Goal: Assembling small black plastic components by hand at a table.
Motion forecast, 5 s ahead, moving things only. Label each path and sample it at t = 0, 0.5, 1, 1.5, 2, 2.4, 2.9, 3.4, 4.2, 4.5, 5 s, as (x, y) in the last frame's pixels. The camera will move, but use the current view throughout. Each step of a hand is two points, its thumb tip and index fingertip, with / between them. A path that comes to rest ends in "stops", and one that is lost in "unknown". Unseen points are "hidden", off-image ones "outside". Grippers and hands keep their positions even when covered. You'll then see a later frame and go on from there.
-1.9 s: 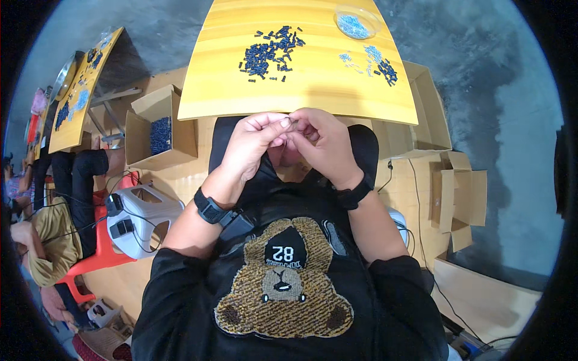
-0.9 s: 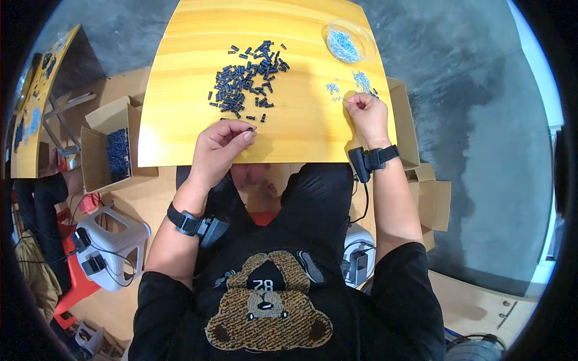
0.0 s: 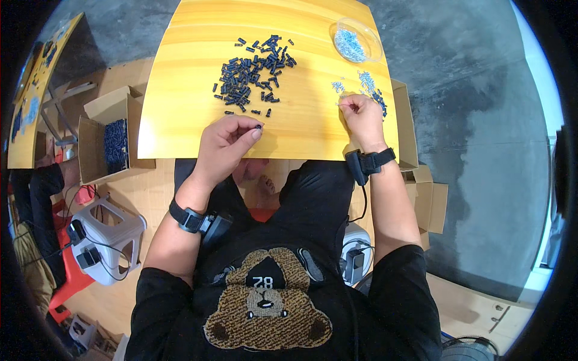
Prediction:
small black plastic housing: (259, 127) (259, 125) (279, 152) (281, 184) (280, 189) (280, 187) (280, 168) (246, 132) (237, 127) stops
tiny metal spring: (339, 106) (329, 122) (317, 144) (285, 183) (284, 195) hidden hidden hidden hidden hidden hidden
left hand: (257, 133)/(258, 128) (258, 131)/(259, 126) (274, 158)/(278, 152) (278, 193)/(283, 182) (280, 196)/(284, 188) (279, 194)/(282, 186) (282, 176)/(285, 170) (238, 135)/(244, 133) (236, 134)/(238, 128) stops
right hand: (347, 106)/(346, 105) (341, 107)/(341, 107) (320, 147)/(320, 144) (294, 189)/(291, 183) (298, 200)/(292, 198) (293, 197)/(291, 191) (291, 175)/(289, 162) (359, 156)/(358, 154) (344, 156)/(346, 155) stops

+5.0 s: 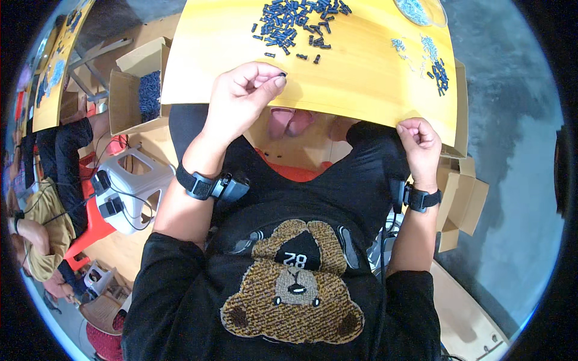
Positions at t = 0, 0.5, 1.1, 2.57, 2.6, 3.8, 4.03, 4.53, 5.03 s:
small black plastic housing: (283, 75) (281, 76) (281, 78) (278, 83) (278, 84) (321, 127) (326, 139) (313, 145) (307, 140)
left hand: (279, 81)/(282, 76) (280, 84)/(281, 78) (276, 84)/(277, 80) (275, 89)/(277, 85) (275, 89)/(277, 85) (315, 138)/(321, 128) (320, 148)/(327, 138) (313, 150)/(322, 145) (300, 141)/(311, 138)
right hand: (400, 128)/(402, 127) (399, 128)/(402, 126) (398, 129)/(401, 127) (404, 38)/(402, 37) (404, 39)/(401, 38) (348, 122)/(336, 108) (344, 138)/(334, 128) (323, 165)/(320, 141) (307, 158)/(313, 136)

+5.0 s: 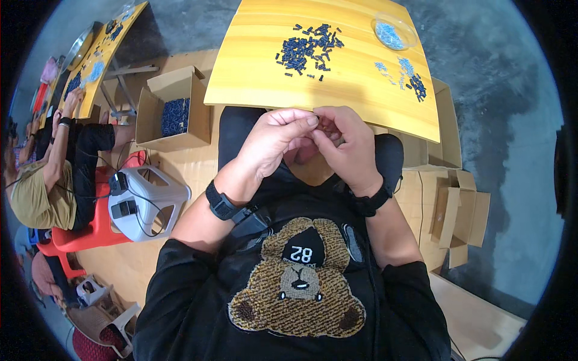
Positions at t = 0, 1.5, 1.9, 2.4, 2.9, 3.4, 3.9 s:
small black plastic housing: (317, 118) (292, 108) (291, 103) (296, 105) (295, 102) (304, 103) (314, 106)
small black plastic tube piece: (322, 78) (321, 80) (325, 80) (330, 81) (329, 82) (307, 110) (318, 119)
left hand: (312, 118)/(319, 118) (284, 107)/(290, 109) (284, 103)/(289, 105) (290, 106)/(295, 107) (290, 103)/(295, 104) (302, 105)/(304, 103) (313, 111)/(313, 107)
right hand: (317, 132)/(321, 114) (329, 81)/(328, 78) (328, 82)/(326, 81) (335, 86)/(335, 81) (334, 83)/(336, 83) (315, 113)/(316, 109) (326, 114)/(324, 116)

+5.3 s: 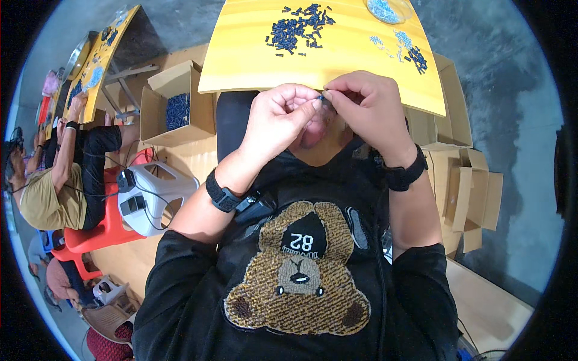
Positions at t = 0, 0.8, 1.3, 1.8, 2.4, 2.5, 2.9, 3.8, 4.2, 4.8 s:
small black plastic housing: (321, 98) (310, 96) (314, 100) (318, 110) (318, 101) (318, 101) hidden hidden hidden hidden
small black plastic tube piece: (324, 94) (312, 94) (315, 100) (319, 110) (320, 101) (319, 101) hidden hidden hidden hidden
left hand: (318, 104)/(321, 102) (309, 99)/(311, 99) (312, 100)/(319, 105) (316, 109)/(324, 111) (314, 97)/(323, 98) (315, 98)/(323, 99) (314, 98)/(324, 100) (316, 95)/(322, 97) (316, 97)/(320, 98) (151, 100)/(159, 106)
right hand: (336, 94)/(334, 91) (320, 98)/(318, 96) (318, 110)/(318, 96) (320, 119)/(322, 110) (322, 105)/(327, 100) (321, 104)/(328, 99) (320, 105)/(325, 100) (321, 104)/(326, 101) (321, 104)/(325, 100) (338, 128)/(342, 126)

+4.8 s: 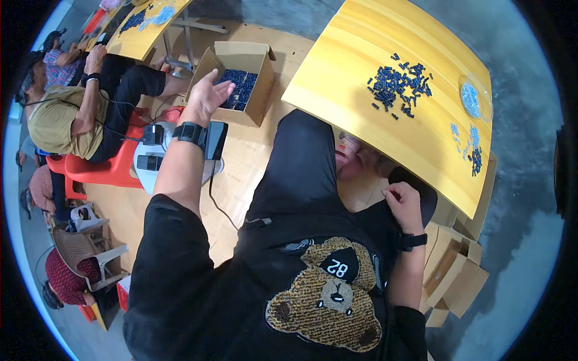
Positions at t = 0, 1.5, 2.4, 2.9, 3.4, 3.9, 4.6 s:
left hand: (218, 72)/(222, 80) (371, 112)/(376, 108) (368, 110)/(374, 106) (369, 113)/(375, 108) stops
right hand: (387, 191)/(391, 191) (406, 173)/(416, 182) (464, 157)/(465, 157) (442, 126)/(442, 126) (428, 90)/(426, 90) (419, 82)/(417, 82) (417, 84)/(416, 84)

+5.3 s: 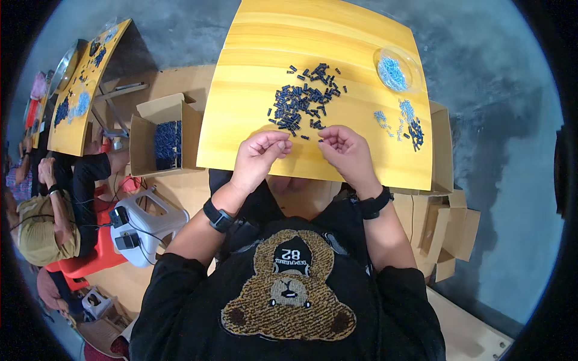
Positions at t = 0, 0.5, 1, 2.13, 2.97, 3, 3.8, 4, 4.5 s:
small black plastic housing: (321, 140) (318, 152) (316, 165) (315, 170) (316, 171) (316, 170) (303, 152) (303, 154) (305, 157)
left hand: (282, 144)/(288, 136) (312, 169)/(315, 158) (314, 170)/(317, 161) (305, 168)/(310, 171) (309, 166)/(315, 166) (309, 166)/(315, 166) (301, 156)/(303, 154) (301, 158)/(304, 156) (303, 160)/(304, 159)
right hand: (322, 144)/(321, 139) (316, 160)/(319, 157) (323, 167)/(318, 162) (322, 175)/(321, 167) (321, 179)/(325, 168) (321, 179)/(325, 169) (396, 153)/(396, 153) (400, 135)/(399, 137) (393, 128)/(393, 127)

